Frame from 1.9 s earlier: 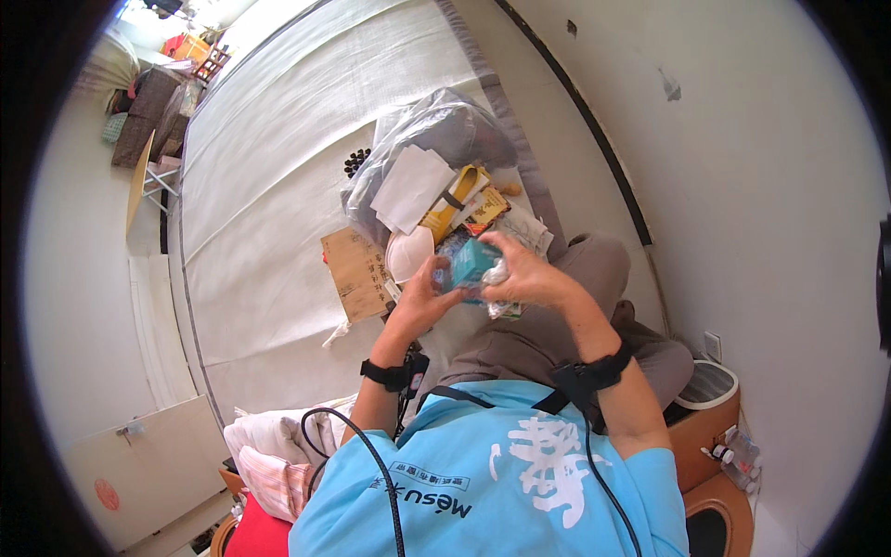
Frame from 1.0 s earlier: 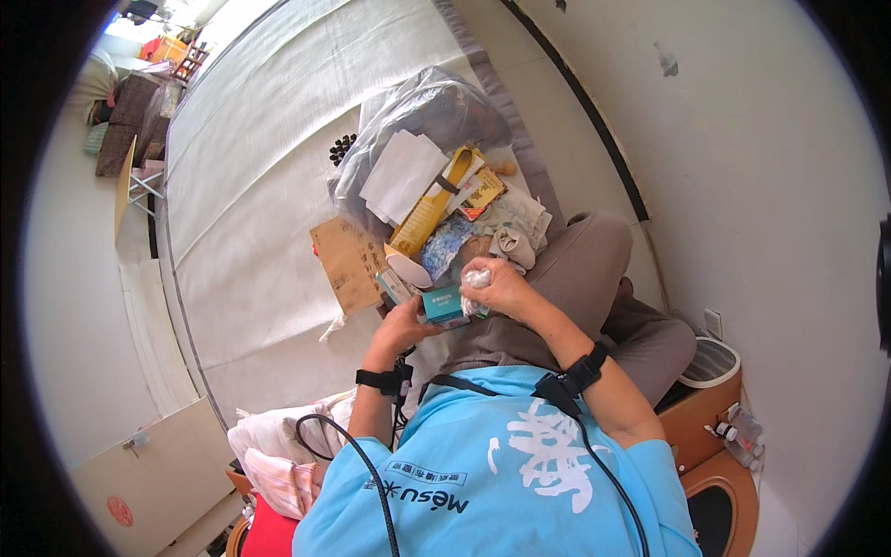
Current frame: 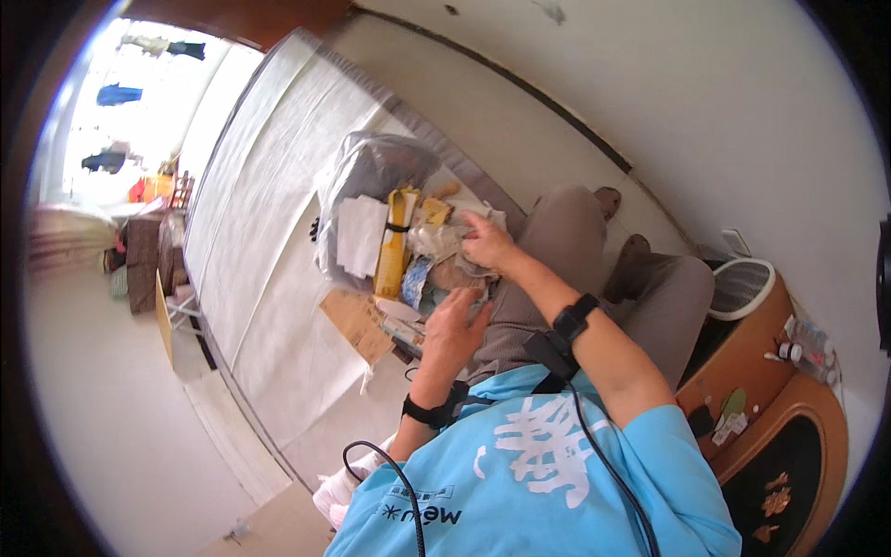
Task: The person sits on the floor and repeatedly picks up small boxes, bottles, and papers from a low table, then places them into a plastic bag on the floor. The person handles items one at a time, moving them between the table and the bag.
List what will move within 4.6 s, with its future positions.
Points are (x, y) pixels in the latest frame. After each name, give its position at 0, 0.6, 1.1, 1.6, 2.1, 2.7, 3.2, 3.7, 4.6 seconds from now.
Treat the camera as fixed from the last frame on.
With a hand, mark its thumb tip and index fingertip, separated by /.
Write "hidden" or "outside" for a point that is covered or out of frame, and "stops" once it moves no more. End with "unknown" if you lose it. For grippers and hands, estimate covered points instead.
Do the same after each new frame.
small crumpled plastic bundle: (437, 241) (430, 239) (511, 227) (629, 271) (636, 286) (514, 253) hidden hidden hidden
dark pill bottle with white cap: (789, 351) (789, 351) (789, 351) (789, 351) (789, 351) (789, 351) (789, 351) (789, 351) (779, 375)
left hand: (485, 308)/(477, 295) (459, 296)/(453, 287) (464, 256)/(468, 222) (586, 306)/(587, 283) (589, 314)/(594, 290) (504, 264)/(497, 240) (387, 250)/(381, 233) (618, 268)/(631, 245) (697, 345)/(705, 343)
right hand: (463, 245)/(459, 213) (437, 243)/(434, 233) (562, 214)/(529, 196) (679, 265)/(651, 237) (687, 278)/(664, 260) (549, 265)/(538, 248) (590, 244)/(578, 239) (735, 311)/(730, 304) (778, 359)/(778, 368)

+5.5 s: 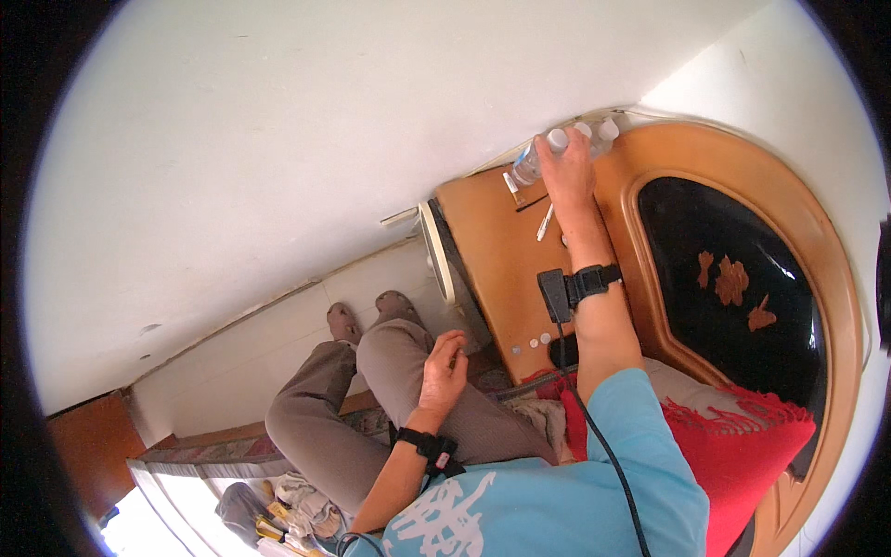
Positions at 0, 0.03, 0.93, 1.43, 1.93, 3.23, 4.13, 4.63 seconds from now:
clear water bottle with pale label: (537, 157) (537, 157) (489, 313) (428, 347) (313, 369) (323, 309) (333, 304) (333, 304)
clear water bottle with red label: (582, 134) (582, 134) (582, 134) (562, 153) (579, 177) (346, 290) stops
left hand: (460, 352)/(464, 342) (460, 352)/(464, 342) (507, 335)/(485, 297) (470, 361)/(447, 326) (358, 363)/(327, 336) (335, 304)/(316, 308) (313, 323)/(296, 322) (418, 323)/(390, 294)
right hand: (542, 145)/(564, 136) (541, 140)/(564, 132) (504, 306)/(516, 289) (563, 142)/(582, 130) (612, 172)/(624, 159) (348, 293)/(348, 280) (327, 292)/(333, 280) (525, 196)/(527, 190)

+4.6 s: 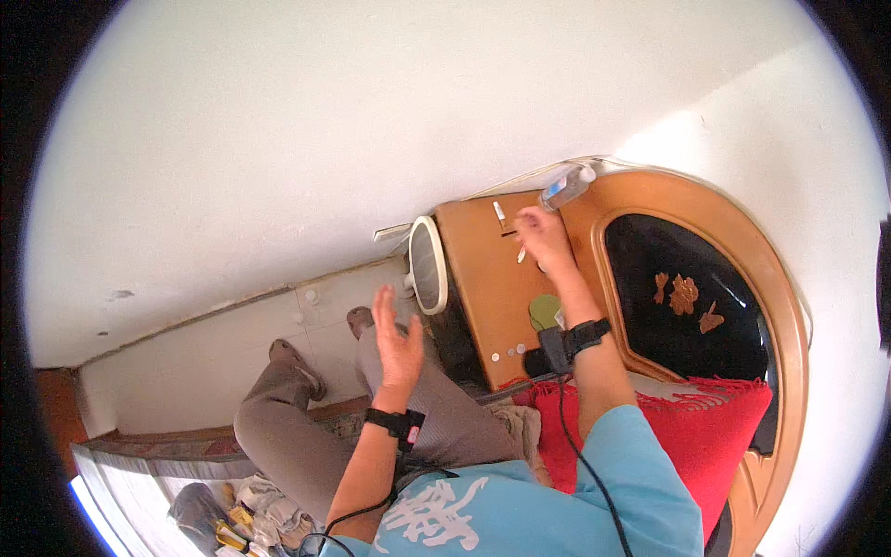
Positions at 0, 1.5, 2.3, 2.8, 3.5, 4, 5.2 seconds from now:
clear water bottle with blue label: (567, 187) (500, 215) (339, 290) stops
small black pouch: (536, 362) (536, 362) hidden hidden (534, 360) (533, 357) (529, 461)
left hand: (412, 322)/(391, 291) (412, 315)/(398, 291) (338, 336)/(320, 330) (326, 340)/(308, 332) (453, 354)/(448, 327) (436, 354)/(438, 328) (428, 354)/(432, 332)
right hand: (515, 220)/(515, 216) (526, 206)/(537, 192) (344, 290)/(349, 277) (342, 296)/(344, 277) (538, 343)/(551, 329) (529, 359)/(549, 339) (537, 464)/(533, 454)

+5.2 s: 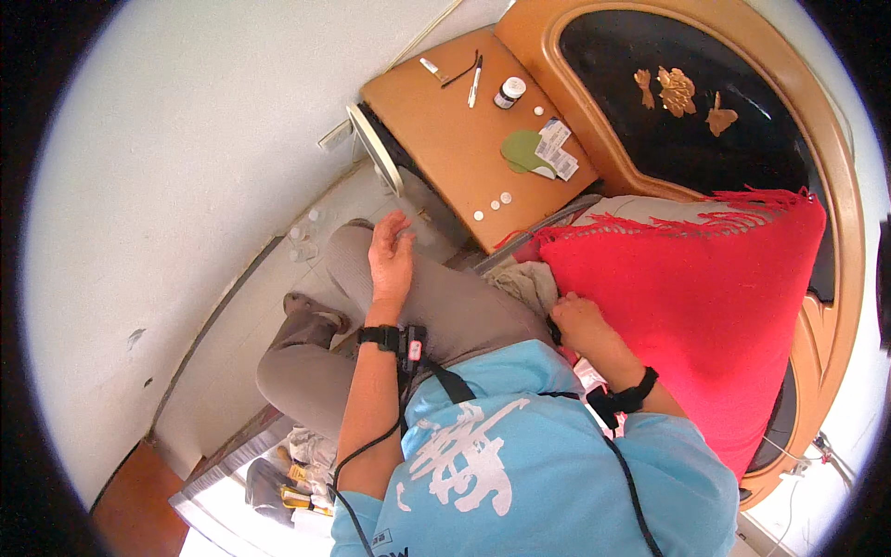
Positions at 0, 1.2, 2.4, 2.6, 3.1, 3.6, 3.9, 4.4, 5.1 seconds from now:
black and white pens and thin stick: (475, 81) (475, 81) (461, 61) (451, 68) (430, 75) (435, 80) (454, 89) (431, 147) (283, 426)
left hand: (406, 240)/(401, 215) (405, 241)/(404, 218) (413, 240)/(410, 216) (414, 237)/(413, 215) (414, 239)/(412, 216) (413, 238)/(410, 215) (414, 238)/(412, 215) (402, 217)/(408, 207) (272, 383)/(287, 370)
right hand: (567, 330)/(560, 319) (528, 171)/(540, 148) (447, 78)/(468, 74) (444, 84)/(462, 80) (426, 82)/(439, 81) (434, 89)/(440, 82) (451, 98)/(456, 98) (432, 153)/(430, 161) (328, 382)/(327, 377)

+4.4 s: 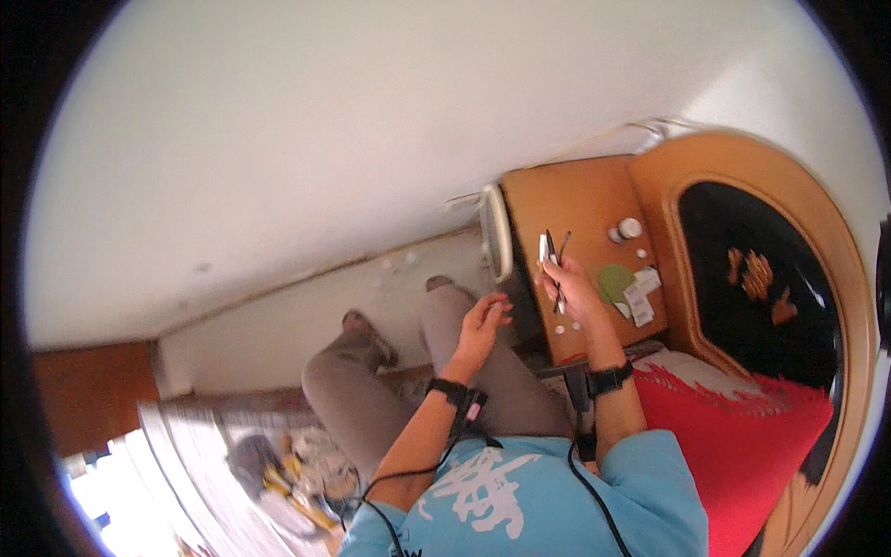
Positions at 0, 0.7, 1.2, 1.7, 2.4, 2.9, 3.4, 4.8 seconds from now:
dark pill bottle with white cap: (625, 230) (625, 230) (625, 230) (625, 230) (622, 229) (516, 317) (352, 422) hidden
black and white pens and thin stick: (551, 262) (330, 425) (301, 514) hidden hidden hidden (313, 541) hidden
left hand: (500, 305)/(505, 297) (325, 389)/(345, 386) (315, 504)/(308, 504) (311, 448)/(288, 435) (506, 339)/(511, 328) (522, 340)/(496, 303) (404, 384)/(384, 363) (357, 534)/(353, 533)
right hand: (545, 261)/(541, 266) (378, 413)/(378, 408) (380, 390)/(383, 388) (474, 308)/(470, 307) (608, 234)/(624, 216) (530, 310)/(530, 284) (394, 390)/(367, 371) (396, 373)/(378, 346)

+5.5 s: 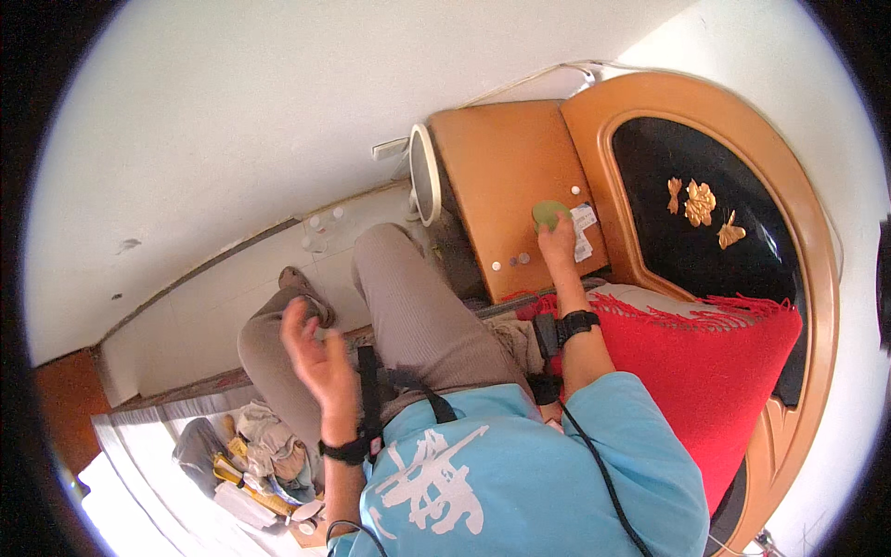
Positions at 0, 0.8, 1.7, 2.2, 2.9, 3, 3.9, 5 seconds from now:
green pad with paper slips: (550, 216) (535, 229) (538, 228) (541, 225) (566, 178) (555, 179) (436, 260) (432, 257)
white barcode paper slip: (582, 251) (582, 251) (582, 251) (582, 251) (582, 251) (582, 251) (582, 251) (559, 232)
left hand: (331, 336)/(295, 308) (435, 299)/(439, 286) (433, 297)/(436, 286) (432, 297)/(435, 286) (435, 295)/(438, 283) (438, 287)/(435, 274) (446, 269)/(443, 255) (440, 270)/(434, 257)
right hand: (542, 225)/(557, 210) (556, 253)/(558, 206) (555, 245)/(559, 212) (556, 242)/(561, 219) (559, 193)/(560, 189) (549, 199)/(546, 196) (461, 271)/(454, 260) (560, 219)/(557, 229)

